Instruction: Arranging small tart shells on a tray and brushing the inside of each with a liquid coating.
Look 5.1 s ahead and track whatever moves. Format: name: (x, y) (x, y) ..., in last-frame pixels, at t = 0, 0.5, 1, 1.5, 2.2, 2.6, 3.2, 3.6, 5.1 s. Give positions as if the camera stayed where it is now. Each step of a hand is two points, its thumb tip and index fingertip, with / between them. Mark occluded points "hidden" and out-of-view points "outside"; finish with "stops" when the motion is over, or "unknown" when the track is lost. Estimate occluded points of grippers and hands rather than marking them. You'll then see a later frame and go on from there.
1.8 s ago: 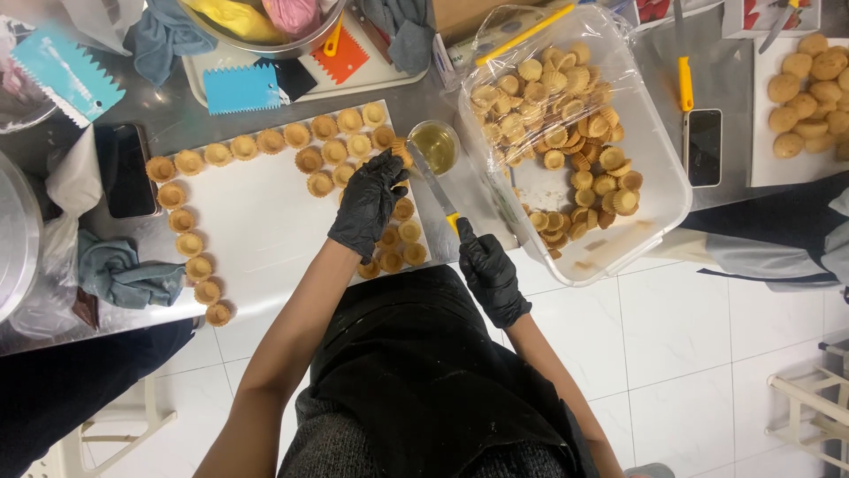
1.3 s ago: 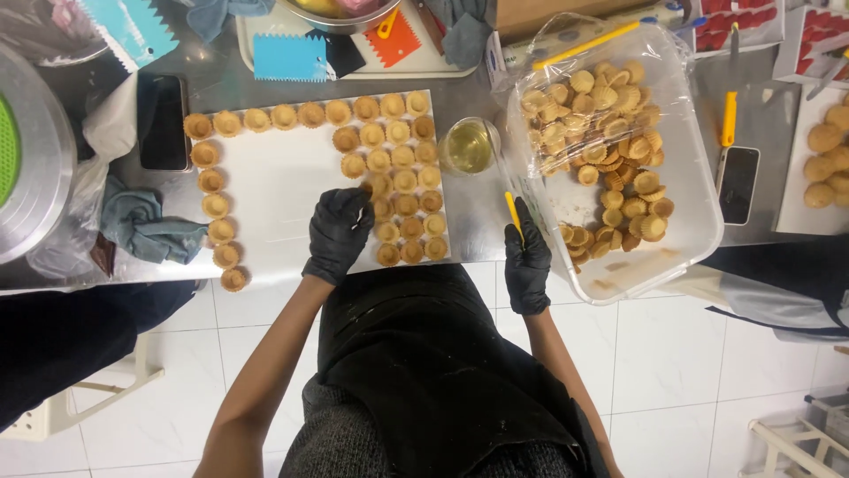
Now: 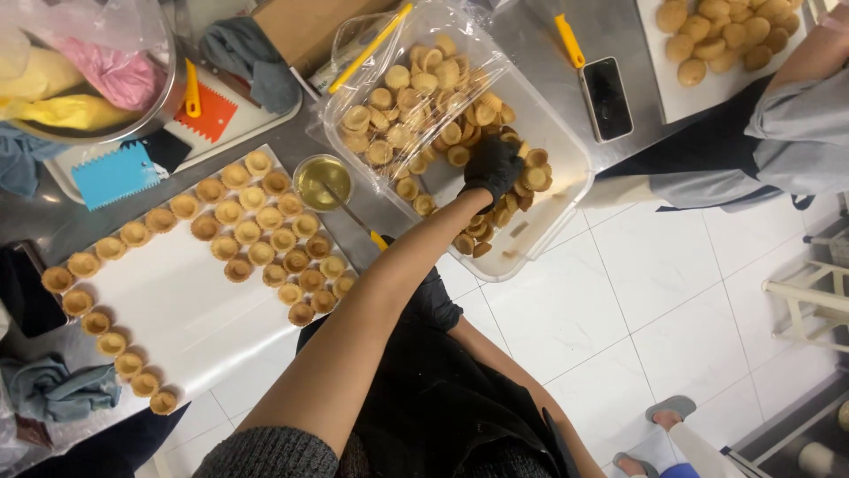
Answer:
yellow-handled spatula: (365, 227) (353, 208) (378, 217) (366, 217) (361, 215) (377, 226) (373, 231) (384, 227) (373, 218)
pale tart shell: hidden (387, 224) (300, 208) (326, 191) (261, 295) (266, 292) (274, 287) stops
pale tart shell: hidden hidden hidden hidden hidden hidden hidden (534, 213) (304, 211)
left hand: (518, 161)/(511, 143) (384, 241)/(383, 222) (293, 222)/(294, 212) (315, 202)/(321, 195) (273, 312)/(267, 300) (288, 297)/(287, 278) (515, 153)/(522, 144) (536, 235)/(514, 217) (297, 236)/(296, 224)
right hand: (399, 273)/(399, 256) (383, 225)/(386, 218) (414, 243)/(403, 235) (402, 268)/(390, 237) (390, 253)/(388, 222) (404, 261)/(398, 235) (412, 283)/(417, 263) (415, 266)/(420, 237) (405, 263)/(394, 239)

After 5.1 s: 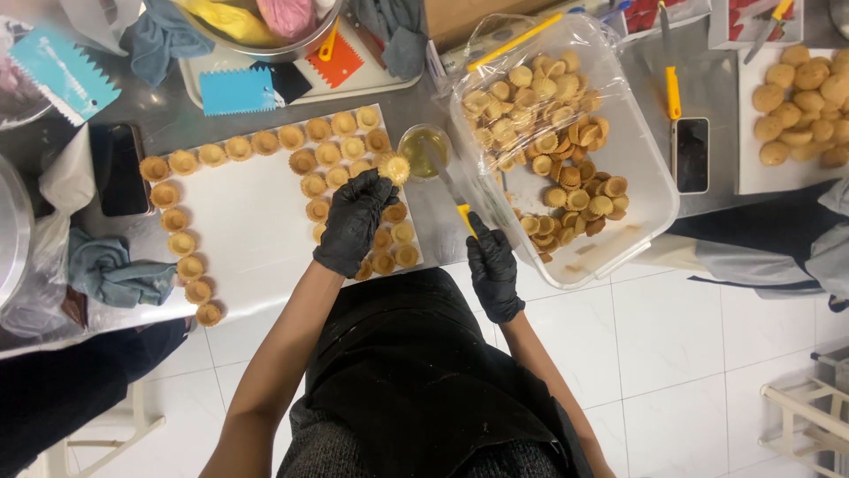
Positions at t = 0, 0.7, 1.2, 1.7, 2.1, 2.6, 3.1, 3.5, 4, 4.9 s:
yellow-handled spatula: (455, 194) (450, 191) (449, 205) (441, 209) (450, 179) (471, 192) (467, 195) (475, 189) (456, 193) (472, 195)
pale tart shell: (394, 169) (333, 252) (339, 256) (345, 261) stops
browned tart shell: hidden hidden hidden (576, 195) (490, 234) (397, 166) (423, 154) (366, 234) (340, 287) (351, 282)
left hand: (377, 190)/(379, 179) (333, 272)/(339, 258) (563, 209)/(568, 196) (575, 214)/(559, 193) (479, 233)/(485, 215) (389, 174)/(396, 171) (409, 158)/(417, 161) (373, 250)/(366, 234) (343, 302)/(343, 286) (348, 277)/(340, 255)
right hand: (469, 244)/(470, 219) (468, 236)/(469, 206) (474, 253)/(469, 242) (471, 261)/(470, 241) (458, 232)/(464, 201) (507, 228)/(489, 218) (490, 249)/(490, 219) (516, 229)/(503, 210) (490, 218)/(478, 204) (502, 224)/(490, 208)

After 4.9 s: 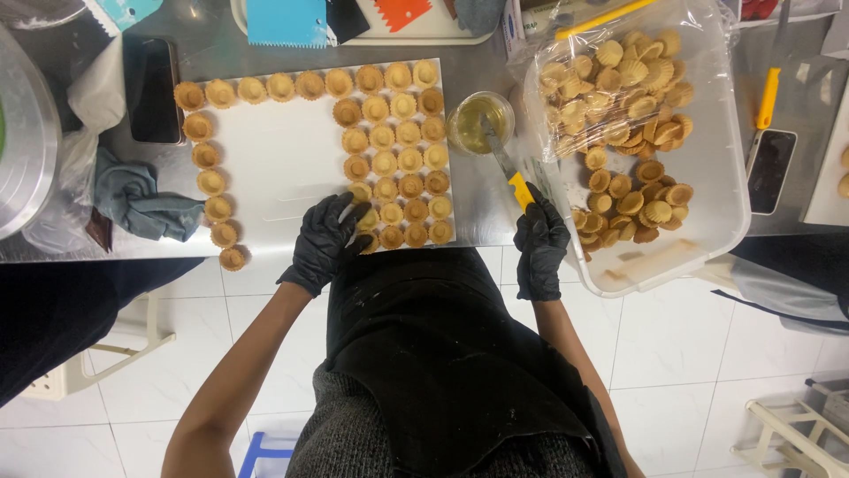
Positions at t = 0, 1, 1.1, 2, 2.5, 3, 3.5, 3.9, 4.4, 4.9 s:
yellow-handled spatula: (511, 173) (471, 174) (473, 175) (495, 178) (507, 169) (510, 174) (497, 182) (488, 139) (494, 174) (499, 162)
browned tart shell: hidden hidden hidden (437, 116) (472, 116) (341, 115) (321, 113) (340, 118) stops
left hand: (362, 236)/(358, 212) (581, 191)/(579, 188) (575, 196)/(576, 193) (417, 122)/(423, 120) (457, 121)/(466, 118) (335, 149)/(328, 138) (323, 138)/(326, 124) (587, 187)/(595, 175) (630, 197)/(631, 193) (470, 179)/(471, 163)
right hand: (539, 209)/(527, 190) (481, 227)/(486, 210) (480, 229)/(486, 209) (508, 220)/(506, 197) (516, 229)/(522, 195) (511, 213)/(519, 185) (501, 220)/(508, 193) (503, 228)/(508, 215) (495, 235)/(504, 213) (511, 184)/(505, 171)

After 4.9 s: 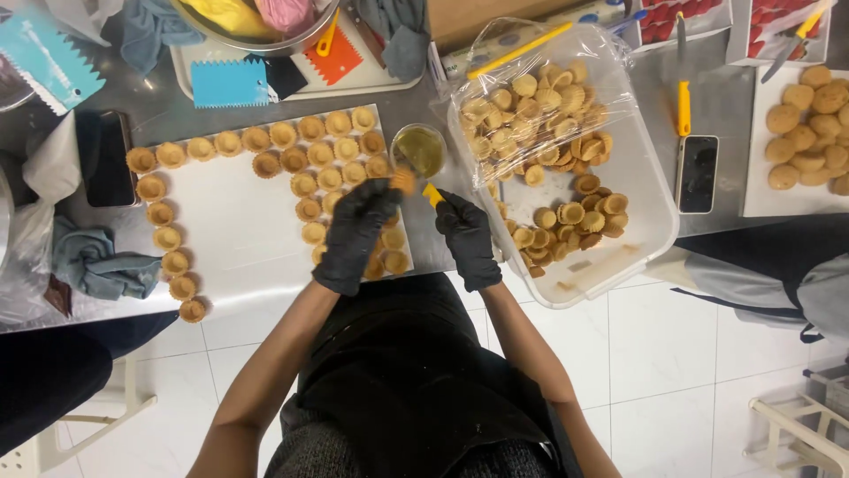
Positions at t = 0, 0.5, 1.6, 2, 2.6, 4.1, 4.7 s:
yellow-handled spatula: (426, 186) (435, 204) (447, 192) (440, 215) (422, 199) (456, 200) (458, 196)
browned tart shell: (402, 182) (378, 150) (285, 188) stops
pale tart shell: hidden hidden hidden hidden hidden (394, 138) (298, 210)
left hand: (390, 206)/(390, 191) (366, 158)/(373, 154) (285, 204)/(283, 197) (442, 193)/(454, 180) (592, 234)/(597, 223) (366, 148)/(377, 146) (297, 225)/(295, 218)
right hand: (440, 205)/(433, 193) (456, 248)/(452, 218) (453, 233)/(460, 206) (443, 244)/(447, 226) (429, 243)/(430, 218) (470, 247)/(472, 220) (479, 246)/(475, 208)

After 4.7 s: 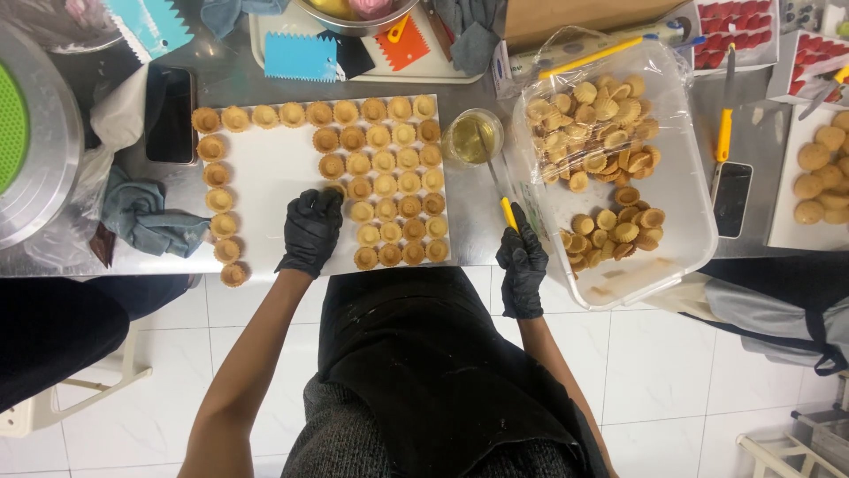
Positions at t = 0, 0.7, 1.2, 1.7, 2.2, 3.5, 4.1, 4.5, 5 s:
yellow-handled spatula: (501, 195) (468, 194) (468, 169) (473, 185) (484, 206) (504, 191) (443, 196) stops
pale tart shell: hidden hidden (621, 234) (406, 175) (447, 146) (330, 221) (321, 223) stops
left hand: (335, 206)/(334, 198) (593, 224)/(594, 223) (630, 245)/(626, 234) (406, 186)/(408, 166) (444, 158)/(447, 135) (340, 239)/(351, 222) (625, 247)/(638, 215) (597, 237)/(608, 231) (610, 227)/(620, 228)
right hand: (519, 246)/(515, 210) (479, 248)/(484, 236) (494, 225)/(492, 210) (500, 211)/(485, 196) (489, 263)/(498, 234) (526, 233)/(514, 214) (460, 258)/(466, 244) (457, 260)/(465, 243) (470, 264)/(468, 245)

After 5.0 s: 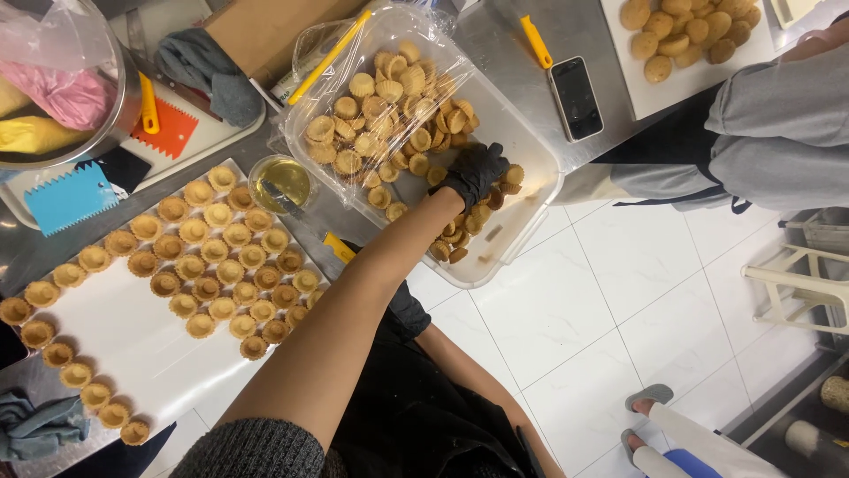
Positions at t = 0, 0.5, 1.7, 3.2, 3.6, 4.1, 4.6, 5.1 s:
yellow-handled spatula: (317, 230) (320, 226) (317, 225) (282, 278) (261, 291) (290, 231) (301, 227) (306, 241)
pale tart shell: hidden (474, 205) (241, 243) hidden (205, 365) hidden hidden hidden
golden tart shell: hidden hidden (207, 268) (189, 402) (190, 387) (193, 366) (231, 279) (231, 221)
left hand: (488, 171)/(498, 167) (462, 205)/(463, 192) (224, 259)/(219, 233) (192, 390)/(180, 367) (229, 390)/(219, 359) (177, 379)/(199, 332) (217, 291)/(231, 277) (222, 236)/(231, 230)
right hand: (376, 279)/(369, 260) (377, 267)/(371, 256) (357, 249)/(345, 235) (334, 327)/(321, 272) (315, 333)/(305, 283) (324, 258)/(317, 234) (344, 239)/(330, 228) (354, 279)/(340, 246)

